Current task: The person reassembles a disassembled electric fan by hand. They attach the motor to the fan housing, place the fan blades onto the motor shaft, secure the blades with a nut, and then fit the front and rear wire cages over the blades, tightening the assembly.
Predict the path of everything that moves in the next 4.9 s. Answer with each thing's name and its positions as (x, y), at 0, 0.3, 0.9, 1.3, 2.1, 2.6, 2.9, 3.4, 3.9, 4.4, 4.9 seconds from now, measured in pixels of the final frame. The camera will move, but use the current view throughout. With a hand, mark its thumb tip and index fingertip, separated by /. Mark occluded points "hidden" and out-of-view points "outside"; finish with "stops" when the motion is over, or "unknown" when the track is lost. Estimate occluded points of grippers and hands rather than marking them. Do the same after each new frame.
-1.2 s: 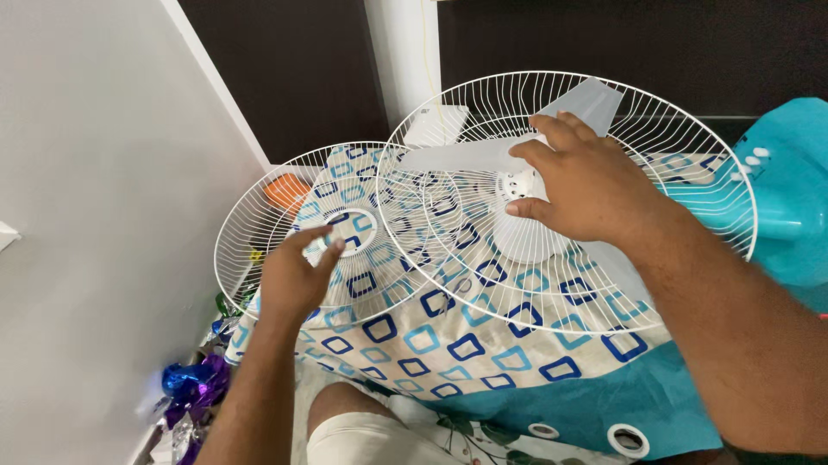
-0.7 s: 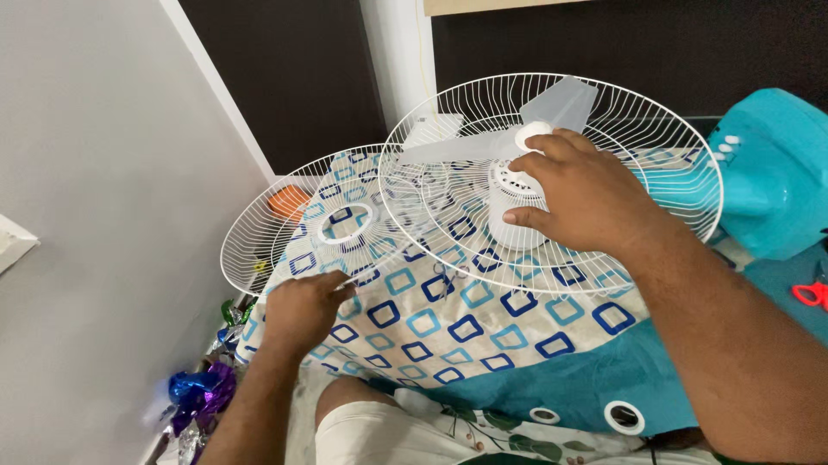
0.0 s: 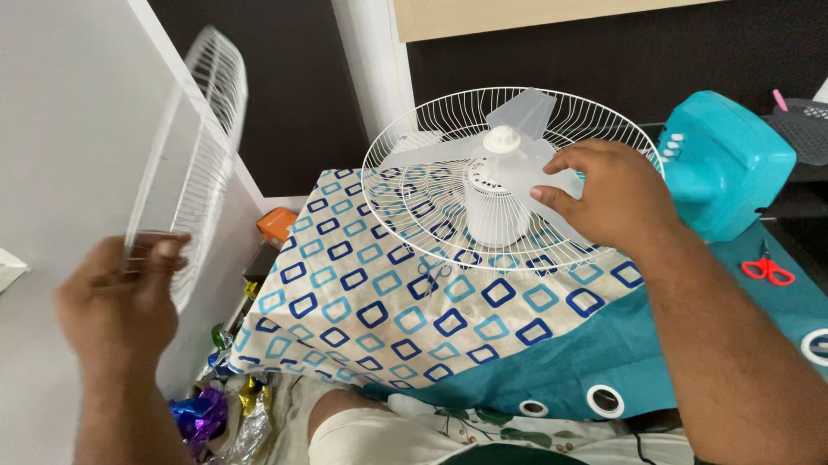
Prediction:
white wire front fan cage: (197, 161) (195, 86) (513, 107) (506, 130) (500, 163) stops
left hand: (174, 242)/(168, 247) outside/(29, 166) (339, 139)/(352, 124) (347, 152)/(367, 154) (370, 156)/(356, 157) (382, 163)/(365, 155) (381, 166)/(368, 155) (381, 168)/(366, 157) (380, 167)/(361, 159) (361, 170)/(351, 165) (338, 213)/(337, 212)
right hand: (536, 197)/(555, 172) (547, 176)/(563, 143) (703, 95)/(695, 82) (648, 141)/(645, 127) (655, 158)/(632, 154) (653, 162)/(636, 157) (641, 168)/(631, 158) (640, 170)/(645, 156) (652, 170)/(653, 157) (695, 218)/(675, 209) (606, 268)/(643, 240)

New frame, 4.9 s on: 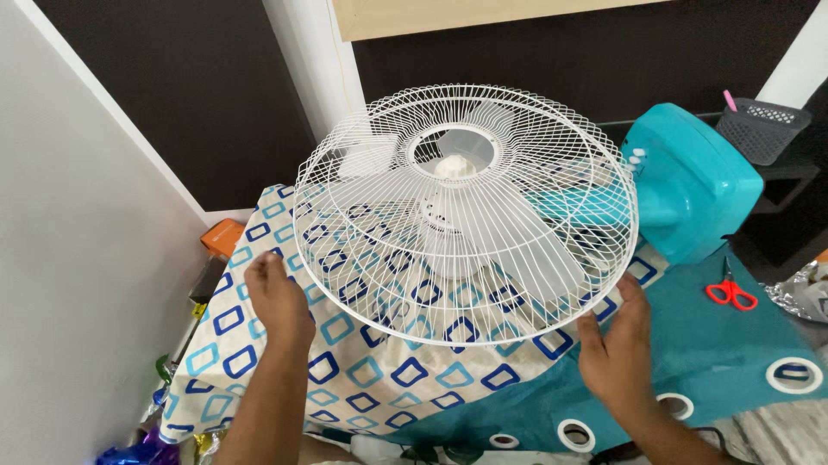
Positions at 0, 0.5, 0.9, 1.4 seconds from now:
left hand: (274, 254)/(274, 249) (314, 295)/(305, 282) (312, 313)/(295, 284) (353, 300)/(344, 268)
right hand: (579, 306)/(617, 272) (580, 427)/(572, 382) (671, 366)/(696, 333) (662, 344)/(662, 323)

